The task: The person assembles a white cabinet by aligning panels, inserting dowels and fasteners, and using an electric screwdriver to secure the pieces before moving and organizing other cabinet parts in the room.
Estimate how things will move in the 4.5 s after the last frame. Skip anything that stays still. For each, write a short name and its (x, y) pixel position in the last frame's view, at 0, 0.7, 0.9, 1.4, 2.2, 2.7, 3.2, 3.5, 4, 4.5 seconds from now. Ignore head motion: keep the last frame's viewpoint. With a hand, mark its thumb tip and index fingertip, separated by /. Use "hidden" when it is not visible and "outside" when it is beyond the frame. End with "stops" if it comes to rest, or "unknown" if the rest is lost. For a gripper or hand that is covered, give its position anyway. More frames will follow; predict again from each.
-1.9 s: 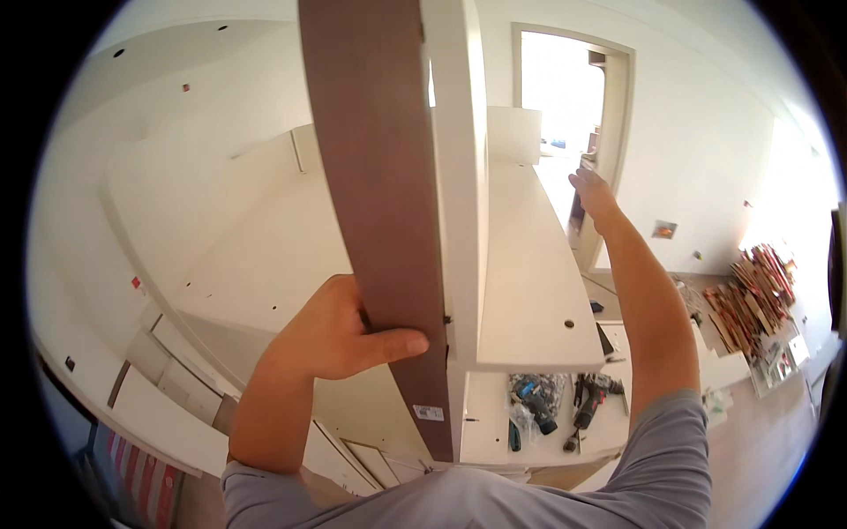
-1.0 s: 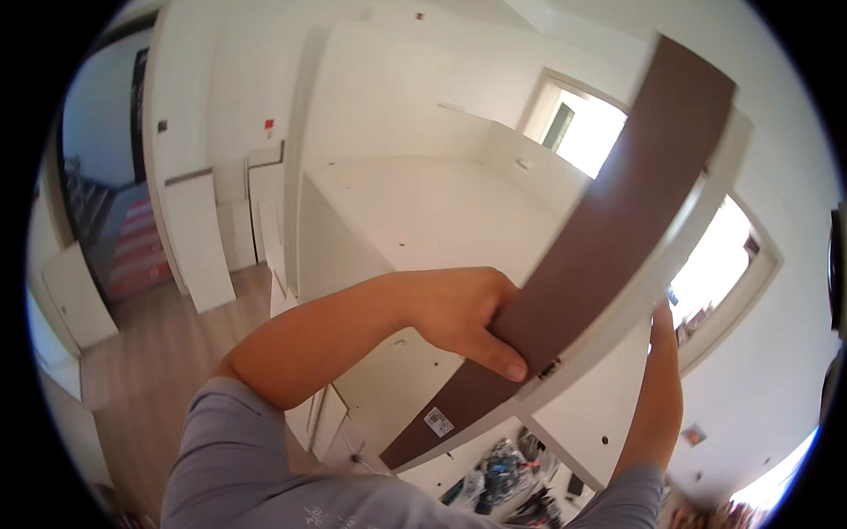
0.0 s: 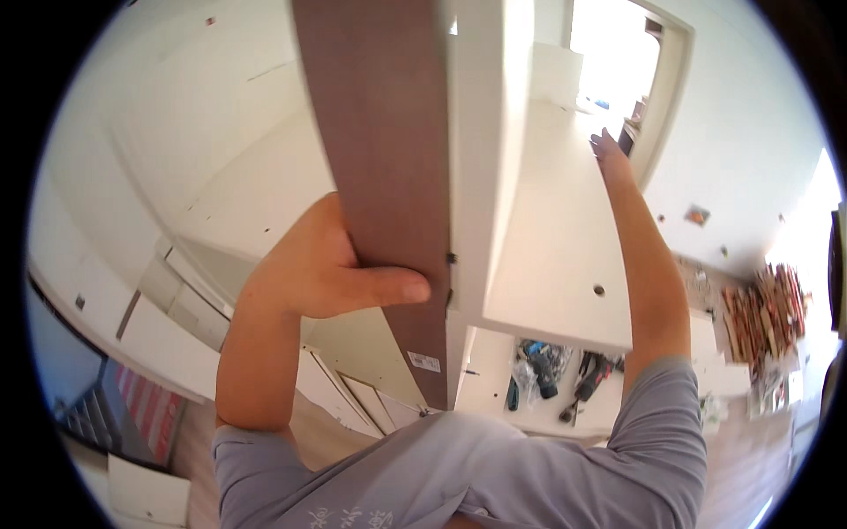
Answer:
white cabinet divider panel: (492, 132) (492, 132) (492, 132) (492, 132) (492, 132) (492, 132) (558, 92) (556, 102) (551, 97) (563, 110)
left hand: (423, 292)/(433, 231) (410, 240)/(428, 210) (422, 258)/(431, 204) (412, 249)/(429, 189) (417, 243)/(430, 202) (417, 246)/(433, 198) (416, 243)/(432, 196) (415, 240)/(429, 196) (411, 240)/(434, 192) (413, 244)/(439, 194)
right hand: (603, 132)/(587, 137) (642, 343)/(648, 310) (530, 346)/(537, 308) (490, 326)/(510, 289) (499, 318)/(513, 292) (491, 260)/(571, 144) outside outside outside outside

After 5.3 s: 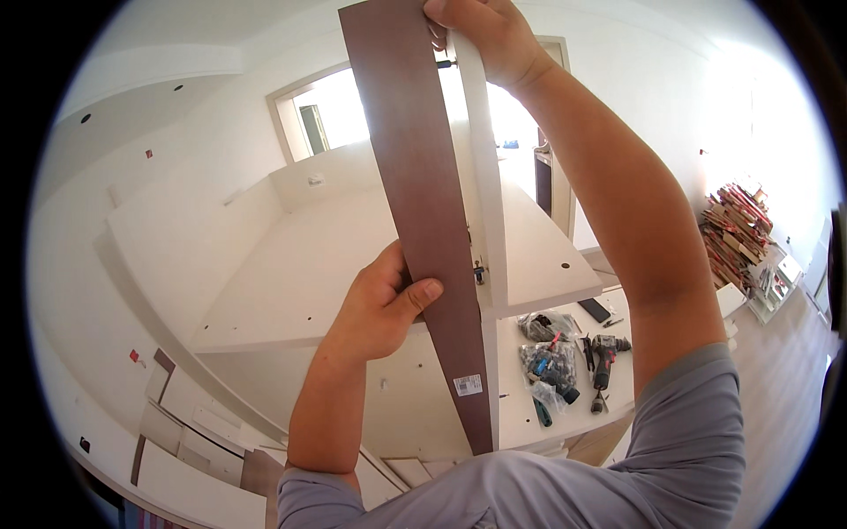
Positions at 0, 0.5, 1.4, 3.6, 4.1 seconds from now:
white cabinet divider panel: (479, 159) (482, 166) (498, 162) (528, 149) (542, 163)
blue connector bolt: (479, 270) (484, 269) (486, 269) (492, 233) (526, 227)
right hand: (433, 10)/(434, 38) (435, 6)/(430, 12) (484, 9)/outside outside (603, 9)/(603, 26)

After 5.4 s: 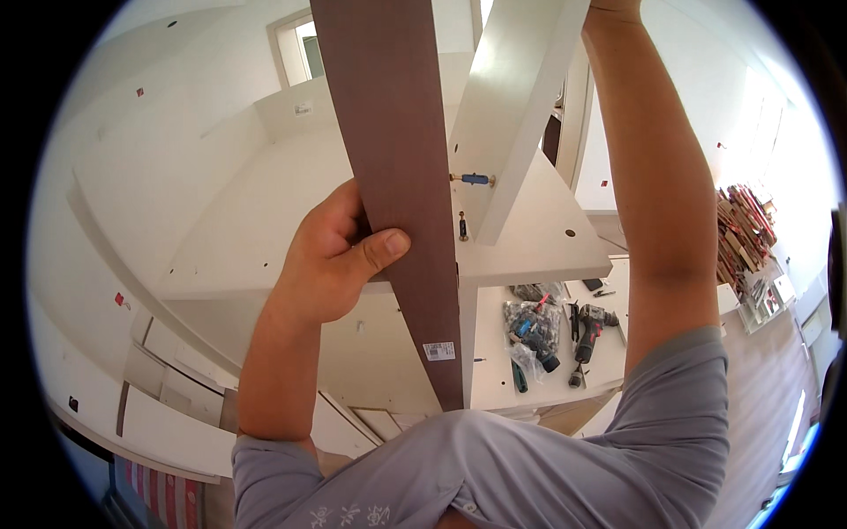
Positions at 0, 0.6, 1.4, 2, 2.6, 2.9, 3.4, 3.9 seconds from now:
white cabinet divider panel: (513, 99) (531, 100) (552, 107) (558, 112) (530, 105) (501, 97) (481, 106) (510, 103)
blue connector bolt: (475, 179) (471, 183) (473, 194) (482, 193) (483, 175) (476, 186) (484, 227) (572, 206)
left hand: (407, 228)/(409, 184) (407, 228)/(407, 187) (408, 227)/(409, 186) (404, 236)/(405, 193) (405, 228)/(408, 191) (397, 230)/(403, 194) (386, 234)/(396, 198) (397, 229)/(399, 198)

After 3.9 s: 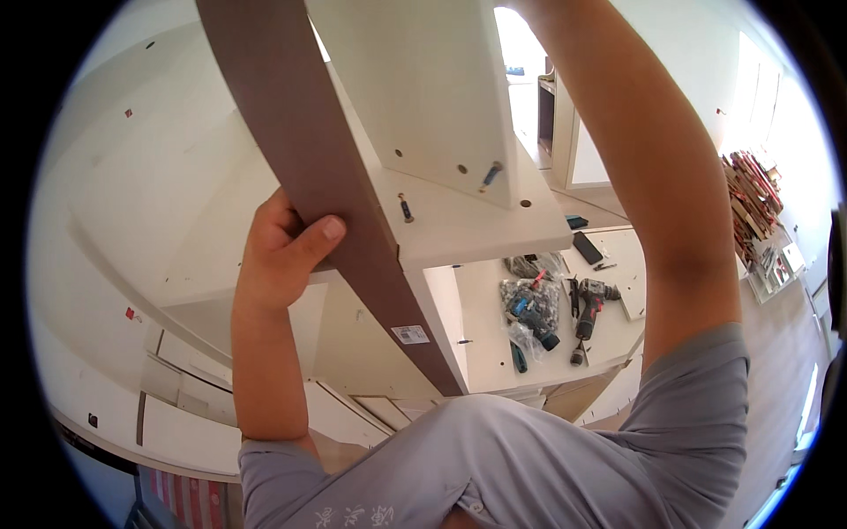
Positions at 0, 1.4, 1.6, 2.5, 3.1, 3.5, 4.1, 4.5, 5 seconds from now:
white cabinet divider panel: (430, 79) (407, 92) (407, 92) (407, 92) (407, 92) (407, 92) (415, 66) (418, 66) (406, 70)
blue electric screwdriver with red bit: (532, 317) (532, 317) (532, 317) (512, 316) (412, 428) (364, 401) (385, 344) (363, 338) (369, 345)
blue connector bolt: (491, 175) (479, 188) (479, 188) (479, 188) (479, 188) (479, 188) hidden hidden hidden
left hand: (335, 220)/(340, 190) (475, 379)/(481, 388) (540, 345)/(542, 347) (534, 338)/(523, 331) (442, 453)/(421, 403) (409, 436)/(358, 368) (432, 379)/(392, 318) (406, 372)/(380, 319) (418, 371)/(382, 320)
right hand: outside (580, 390)/(578, 383) (585, 395)/(583, 388) (610, 397)/(608, 392) (611, 243)/(599, 231) (529, 153)/(488, 123) (529, 206)/(478, 152) stops

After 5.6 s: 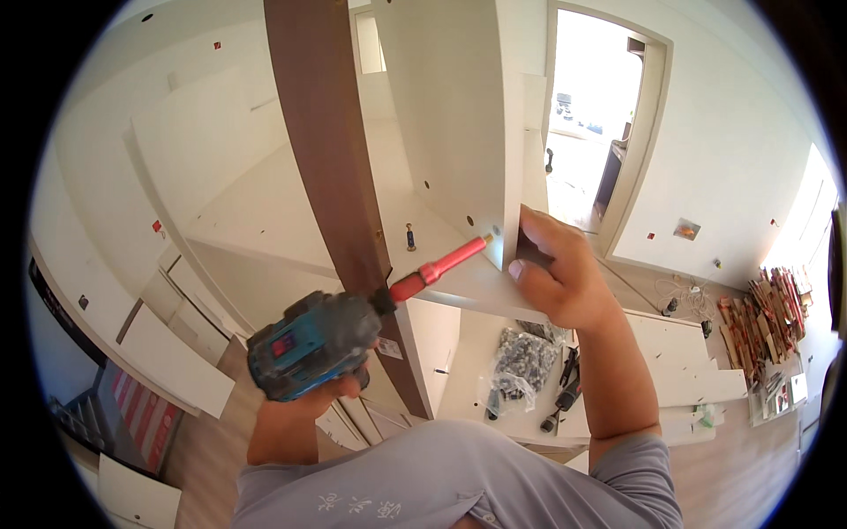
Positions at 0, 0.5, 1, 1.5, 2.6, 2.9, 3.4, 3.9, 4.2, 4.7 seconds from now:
white cabinet divider panel: (457, 112) (466, 179) (466, 179) (466, 179) (466, 179) (466, 179) (480, 95) (474, 77) (468, 86) (444, 108)
blue electric screwdriver with red bit: (318, 344) (383, 432) (446, 415) (460, 410) (484, 384) stops
blue connector bolt: (488, 238) (516, 389) (574, 391) hidden hidden hidden hidden hidden hidden hidden
left hand: (360, 390)/(344, 321) (396, 461)/(399, 436) (456, 445)/(457, 420) (458, 438)/(457, 418) (487, 424)/(497, 406) (305, 306)/(305, 276) (330, 245)/(323, 233) (321, 240)/(321, 232) stops
right hand: (524, 270)/(499, 207) (539, 382)/(529, 367) (581, 394)/(577, 394) (547, 443)/(544, 442) (582, 412)/(577, 404) (662, 210)/(642, 180) outside outside outside outside

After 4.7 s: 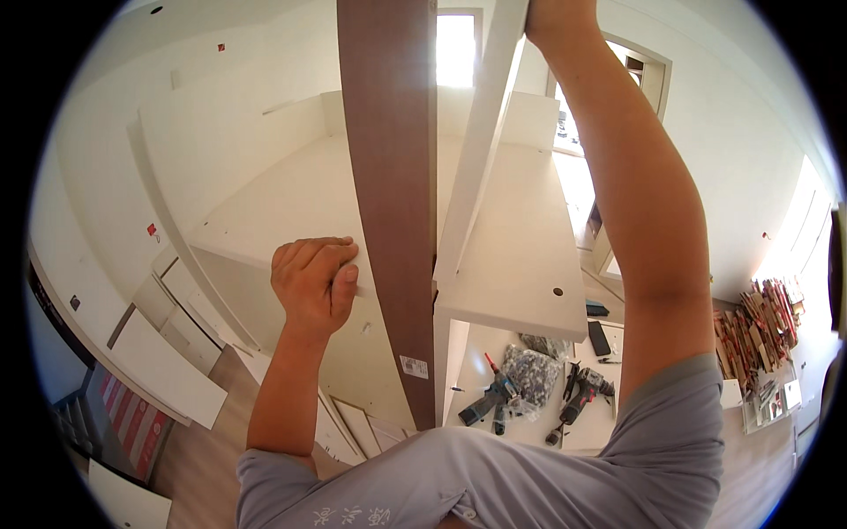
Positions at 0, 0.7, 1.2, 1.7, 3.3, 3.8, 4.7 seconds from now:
white cabinet divider panel: (483, 132) (507, 127) (511, 117) (487, 116) (479, 126) (491, 117) (492, 173)
left hand: (358, 259)/(351, 253) (370, 270)/(353, 251) (443, 278)/(372, 185) (425, 250)/(380, 180) (389, 106)/(404, 99) (393, 106)/(412, 103) (435, 265)/(405, 197)
right hand: outside outside outside outside outside outside (509, 27)/outside

